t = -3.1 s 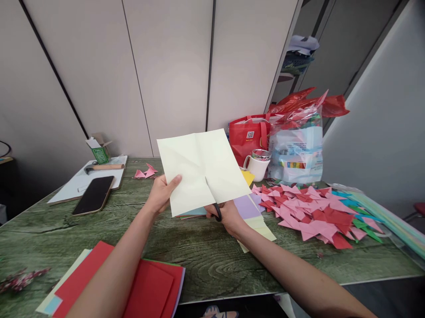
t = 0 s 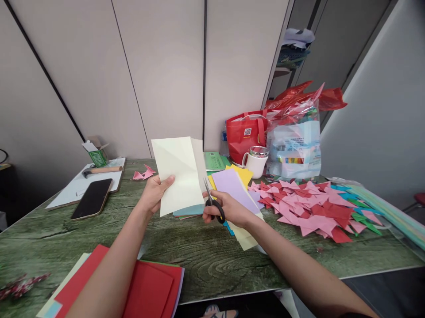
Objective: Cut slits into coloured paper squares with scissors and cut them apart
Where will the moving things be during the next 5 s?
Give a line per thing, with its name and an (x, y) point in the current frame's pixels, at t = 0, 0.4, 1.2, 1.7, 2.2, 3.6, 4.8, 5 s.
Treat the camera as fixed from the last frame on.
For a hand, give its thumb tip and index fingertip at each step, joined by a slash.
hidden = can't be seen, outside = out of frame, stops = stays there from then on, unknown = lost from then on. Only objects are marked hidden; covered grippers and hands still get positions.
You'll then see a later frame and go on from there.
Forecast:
pale yellow paper square: (185, 175) (184, 176) (198, 175) stops
left hand: (177, 178)/(179, 175) (178, 178)/(180, 177) (185, 182)/(185, 181) stops
right hand: (205, 209)/(202, 200) (201, 217)/(200, 212) (201, 208)/(198, 195) (201, 207)/(199, 196) (201, 208)/(200, 197) (202, 206)/(203, 199) stops

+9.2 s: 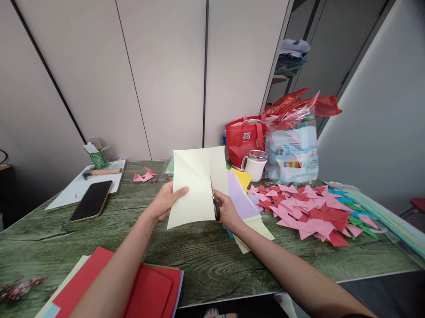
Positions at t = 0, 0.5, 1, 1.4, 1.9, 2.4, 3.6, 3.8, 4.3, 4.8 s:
pale yellow paper square: (201, 184) (200, 185) (197, 191) stops
right hand: (205, 205)/(205, 200) (205, 207)/(205, 200) (201, 213)/(198, 202) stops

